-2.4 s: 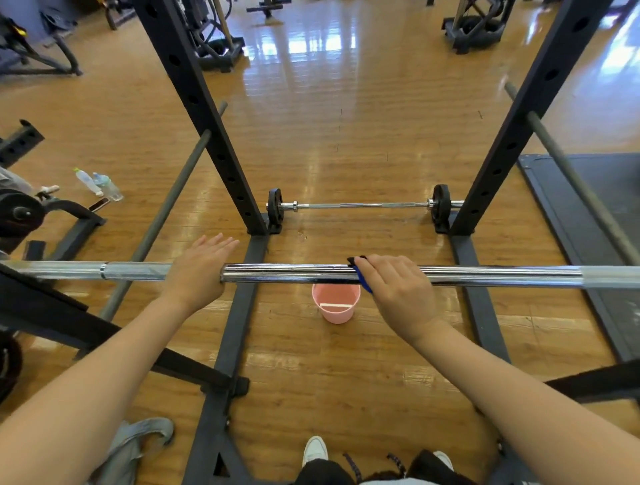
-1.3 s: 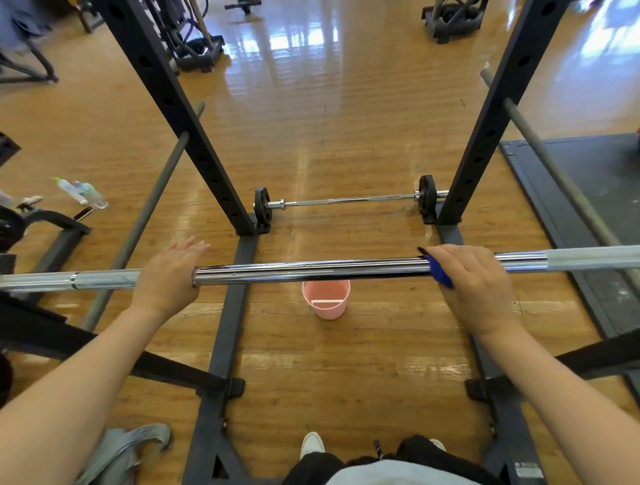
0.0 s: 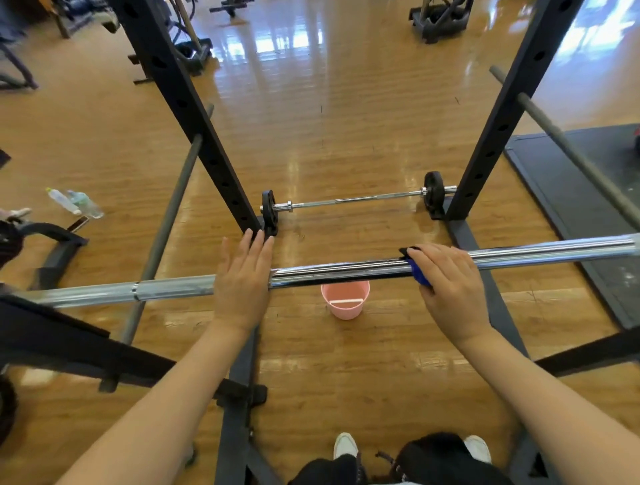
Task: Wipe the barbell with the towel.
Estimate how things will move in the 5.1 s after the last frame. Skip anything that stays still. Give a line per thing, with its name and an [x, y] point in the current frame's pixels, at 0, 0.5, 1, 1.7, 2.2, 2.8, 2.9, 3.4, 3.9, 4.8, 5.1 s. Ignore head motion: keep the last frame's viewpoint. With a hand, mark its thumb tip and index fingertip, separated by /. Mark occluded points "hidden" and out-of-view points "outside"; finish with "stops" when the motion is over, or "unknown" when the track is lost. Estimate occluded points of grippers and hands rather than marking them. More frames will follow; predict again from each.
blue and black towel: [416, 268] [389, 270] [379, 270] [420, 268] [373, 272] [381, 269] [385, 270] [387, 270] [421, 267] [402, 270] [361, 273]
left hand: [256, 266]/[263, 243] [263, 274]/[283, 240] [263, 276]/[276, 232] [265, 271]/[279, 237] [256, 292]/[267, 261] [258, 277]/[270, 248] [253, 283]/[266, 252] [255, 286]/[267, 255] [257, 280]/[265, 255] [260, 265]/[260, 247] [256, 270]/[271, 230]
right hand: [425, 267]/[415, 246] [397, 271]/[383, 249] [390, 279]/[376, 253] [426, 275]/[416, 247] [380, 264]/[369, 254] [390, 268]/[380, 252] [394, 269]/[383, 250] [394, 268]/[385, 249] [424, 258]/[413, 246] [404, 265]/[395, 250] [366, 270]/[358, 254]

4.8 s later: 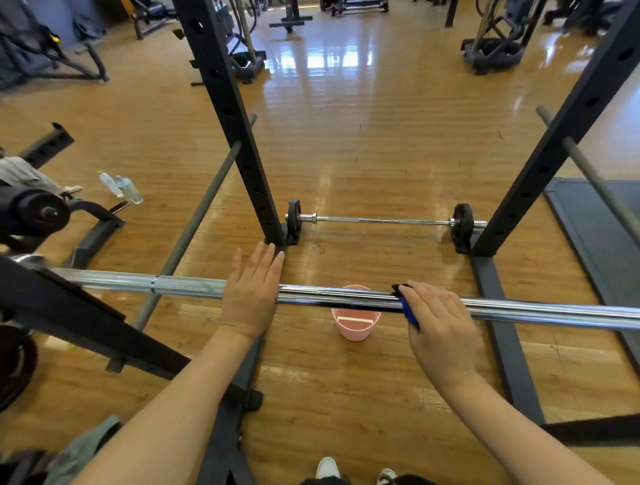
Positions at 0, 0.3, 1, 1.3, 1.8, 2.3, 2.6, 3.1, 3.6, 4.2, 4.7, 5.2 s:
blue and black towel: [408, 307] [367, 302] [338, 301] [397, 307] [348, 303] [327, 299] [381, 304] [350, 299] [422, 307] [451, 308] [436, 304] [562, 314]
left hand: [270, 277]/[274, 260] [266, 281]/[287, 246] [271, 284]/[286, 239] [259, 295]/[272, 256] [255, 298]/[265, 256] [254, 287]/[264, 259] [251, 284]/[263, 258] [250, 292]/[264, 259] [253, 297]/[265, 260] [246, 297]/[265, 263] [259, 294]/[270, 267] [254, 295]/[269, 264]
right hand: [411, 302]/[404, 285] [372, 300]/[366, 283] [347, 313]/[334, 284] [399, 311]/[393, 285] [355, 314]/[346, 284] [339, 308]/[327, 283] [386, 301]/[380, 279] [362, 292]/[349, 281] [425, 300]/[418, 284] [454, 308]/[450, 286] [440, 304]/[439, 286] [575, 307]/[565, 291]

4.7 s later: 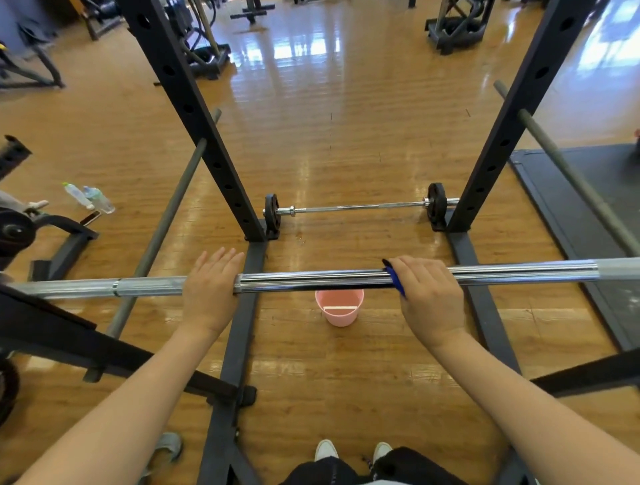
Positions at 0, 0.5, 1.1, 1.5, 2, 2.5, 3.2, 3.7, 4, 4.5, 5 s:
blue and black towel: [394, 277] [507, 273] [483, 276] [392, 278] [312, 282] [268, 279] [283, 283] [255, 285] [267, 280] [310, 287] [299, 288]
left hand: [226, 287]/[235, 259] [221, 288]/[233, 257] [224, 285]/[233, 256] [223, 287]/[235, 256] [222, 300]/[231, 259] [215, 280]/[245, 238] [225, 283]/[239, 233] [227, 279]/[238, 232] stops
right hand: [398, 277]/[395, 260] [516, 265]/[510, 251] [494, 274]/[485, 252] [403, 284]/[397, 260] [331, 294]/[315, 267] [290, 303]/[275, 285] [290, 280]/[283, 266] [275, 316]/[253, 258] [279, 309]/[271, 263] [312, 301]/[305, 270] [306, 293]/[290, 269]

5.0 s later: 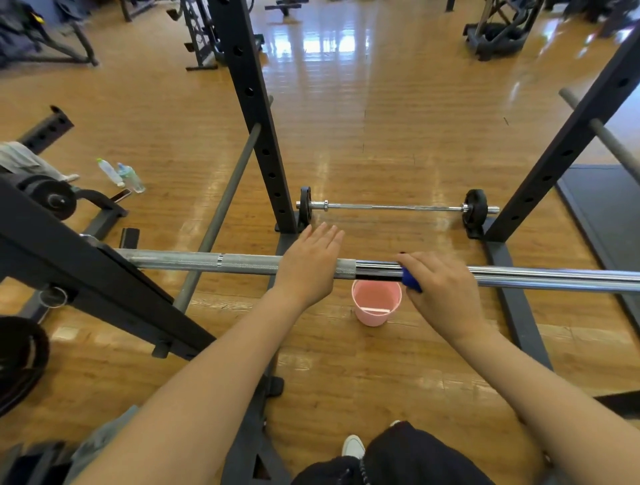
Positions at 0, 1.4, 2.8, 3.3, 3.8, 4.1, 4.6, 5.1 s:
blue and black towel: [410, 279] [392, 276] [553, 276] outside [518, 276] [407, 266] [362, 266] [267, 263]
left hand: [325, 262]/[342, 220] [326, 266]/[350, 226] [402, 278]/[420, 235] [443, 276]/[444, 230] [349, 298]/[344, 246] [286, 298]/[276, 243] [263, 302]/[269, 246] [211, 299]/[192, 249]
right hand: [414, 286]/[404, 259] [403, 283]/[397, 273] [529, 289]/[523, 270] outside [494, 281]/[488, 262] [390, 269]/[376, 258] [352, 280]/[340, 253] [273, 299]/[247, 251]

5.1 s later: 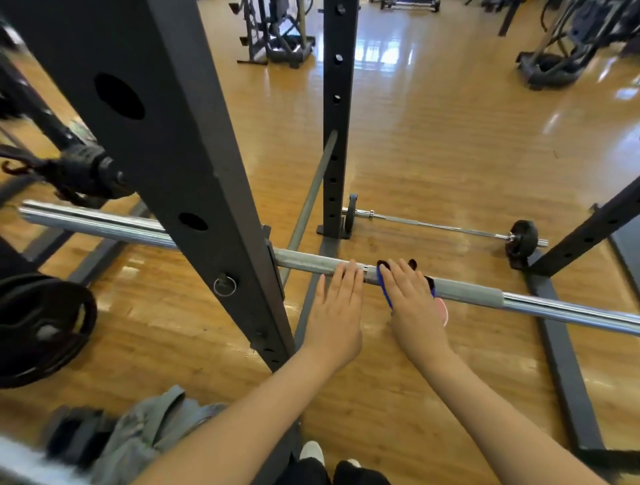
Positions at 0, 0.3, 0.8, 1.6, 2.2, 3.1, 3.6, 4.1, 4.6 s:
blue and black towel: [402, 280] [373, 300] [258, 327] [164, 310] [179, 228] [170, 273] [185, 269] [204, 232] [190, 231]
left hand: [353, 309]/[355, 260] [333, 316]/[330, 267] [235, 357]/[240, 292] [174, 276]/[173, 239] [189, 257]/[201, 222] [182, 242]/[198, 226] [190, 243]/[209, 218] [194, 245]/[210, 209] [67, 240]/[67, 180]
right hand: [401, 315]/[386, 267] [374, 325]/[360, 281] [259, 343]/[245, 285] [171, 329]/[141, 277] [177, 214]/[193, 201] [175, 268]/[192, 252] [184, 277]/[200, 255] [207, 244]/[211, 221] [183, 224]/[204, 214]

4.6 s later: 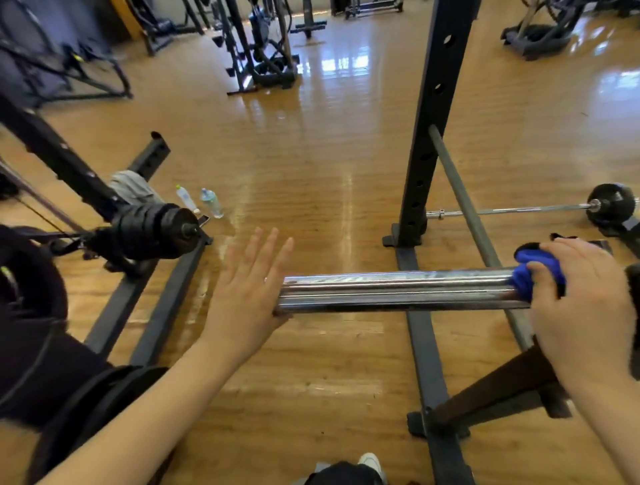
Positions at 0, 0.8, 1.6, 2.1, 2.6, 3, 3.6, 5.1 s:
blue and black towel: [536, 272] [525, 260] [557, 283] [559, 279] [533, 279] [553, 257] [540, 294] [569, 355]
left hand: [287, 325]/[284, 240] [260, 319]/[281, 260] [258, 326]/[279, 263] [262, 317]/[280, 259] [262, 320]/[277, 260] [276, 299]/[263, 257] [253, 329]/[277, 261] [571, 303]/[586, 217]
right hand: [535, 263]/[544, 243] [542, 258]/[544, 230] [561, 333]/[566, 280] [552, 316]/[558, 270] [533, 302]/[537, 246] [561, 273]/[563, 234] [536, 332]/[569, 278] [557, 365]/[593, 316]

